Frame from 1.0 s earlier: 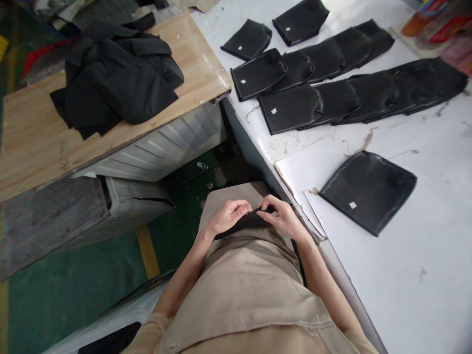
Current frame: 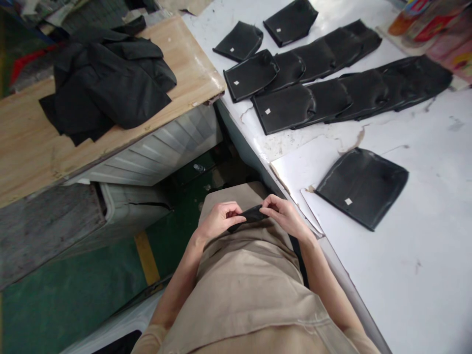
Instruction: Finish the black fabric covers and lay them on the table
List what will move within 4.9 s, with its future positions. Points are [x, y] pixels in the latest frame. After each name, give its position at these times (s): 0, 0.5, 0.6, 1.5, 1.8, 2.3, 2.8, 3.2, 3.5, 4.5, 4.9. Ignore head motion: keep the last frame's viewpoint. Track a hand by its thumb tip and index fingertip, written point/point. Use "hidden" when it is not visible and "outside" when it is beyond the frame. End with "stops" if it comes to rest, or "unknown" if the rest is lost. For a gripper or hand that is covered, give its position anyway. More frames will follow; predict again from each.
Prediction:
left hand: [247, 218]/[240, 222] [253, 215]/[249, 216] [257, 212]/[252, 215] [254, 207]/[254, 212] [255, 207]/[252, 212] [253, 207]/[251, 212] [257, 209]/[255, 214] [258, 210]/[255, 215] [260, 212]/[255, 216] [252, 212]/[250, 217] [246, 207]/[245, 212]

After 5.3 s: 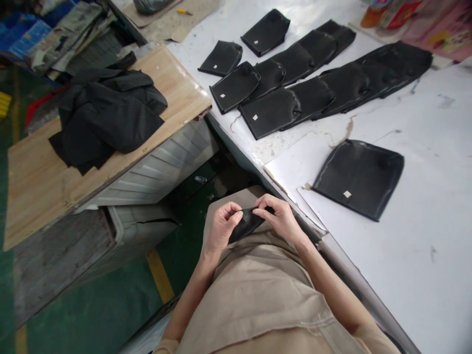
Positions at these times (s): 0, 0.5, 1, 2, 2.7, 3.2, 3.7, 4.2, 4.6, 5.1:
left hand: [242, 213]/[240, 217] [227, 205]/[229, 209] [226, 205]/[227, 208] [227, 207]/[228, 209] [221, 206]/[223, 207] [218, 207]/[218, 208] [219, 207]/[219, 208] [257, 218]/[247, 216] [254, 217]/[244, 216] [248, 208]/[246, 217]
right hand: [254, 210]/[261, 216] [257, 207]/[261, 210] [259, 205]/[264, 211] [258, 204]/[266, 210] [261, 205]/[267, 209] [257, 206]/[266, 210] [257, 204]/[266, 208] [246, 213]/[254, 216] [255, 221]/[256, 221] [252, 216]/[256, 216]

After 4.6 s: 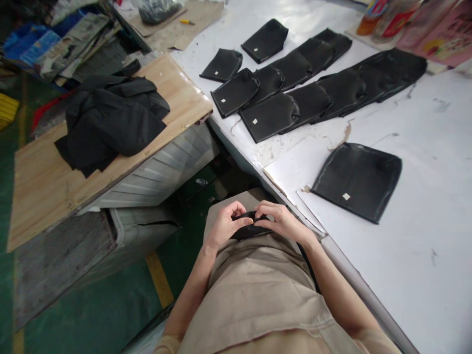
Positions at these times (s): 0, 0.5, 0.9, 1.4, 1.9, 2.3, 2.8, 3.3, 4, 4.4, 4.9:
left hand: [254, 220]/[244, 218] [247, 210]/[246, 219] [246, 211]/[243, 221] [245, 209]/[241, 218] [249, 211]/[244, 216] [251, 213]/[247, 218] [253, 213]/[250, 220] [253, 214]/[250, 221] [252, 212]/[252, 221] [255, 217]/[252, 219] [257, 217]/[251, 216]
right hand: [254, 223]/[256, 223] [252, 218]/[256, 218] [252, 221]/[256, 221] [256, 217]/[251, 219] [254, 221]/[250, 221] [251, 212]/[253, 205] [255, 212]/[253, 203] [256, 211]/[255, 205] [256, 217]/[260, 216] stops

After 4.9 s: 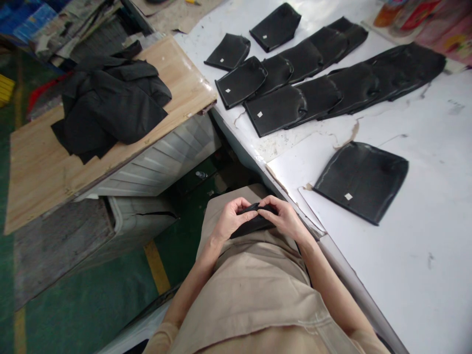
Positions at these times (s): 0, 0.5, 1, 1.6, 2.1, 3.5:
black fabric cover: [252, 222] [252, 222] [252, 222] [249, 222] [246, 219] [242, 216]
left hand: [257, 212]/[251, 211] [257, 211]/[251, 212] [258, 209]/[254, 212] [252, 209]/[248, 214] [238, 204]/[235, 211] [212, 192]/[212, 200]
right hand: [259, 210]/[260, 211] [259, 207]/[261, 209] [257, 208]/[261, 210] [256, 207]/[260, 211] [258, 209]/[267, 213] [273, 187]/[270, 201]

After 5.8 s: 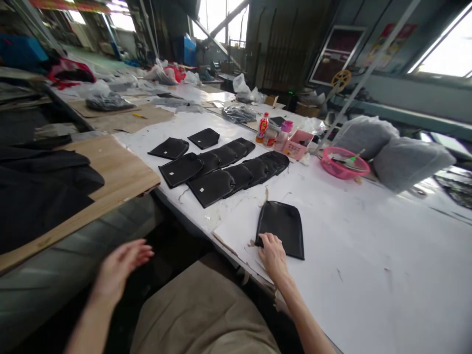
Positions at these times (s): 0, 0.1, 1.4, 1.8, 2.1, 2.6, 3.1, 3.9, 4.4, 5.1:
black fabric cover with white sticker: [281, 228] [280, 231] [191, 302] [181, 305] [183, 304] [186, 311] [178, 305] [179, 314] [179, 307] [180, 306]
right hand: [265, 247]/[258, 237] [264, 244]/[257, 238] [210, 271]/[210, 266] [214, 262]/[213, 255] [215, 262]/[216, 255] [210, 268]/[210, 259] [210, 277]/[209, 262] [209, 263]/[213, 264] [211, 262]/[216, 263] [209, 266]/[215, 265]

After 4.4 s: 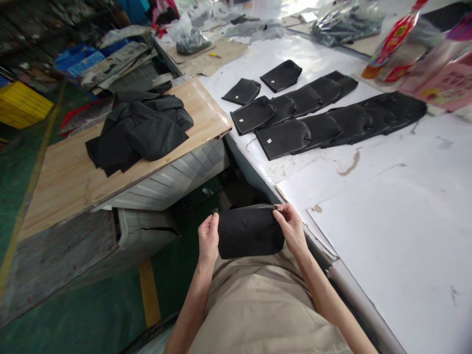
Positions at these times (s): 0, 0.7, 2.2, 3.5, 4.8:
black fabric cover with white sticker: [249, 231] [250, 232] [254, 235] [258, 239] [257, 240]
left hand: [217, 214]/[218, 227] [220, 214]/[220, 229] [244, 226]/[242, 232] [257, 230]/[256, 236] [264, 235]/[259, 236]
right hand: [274, 210]/[277, 212] [271, 213]/[276, 214] [262, 225]/[269, 225] [261, 229]/[265, 227] [264, 230]/[267, 233]

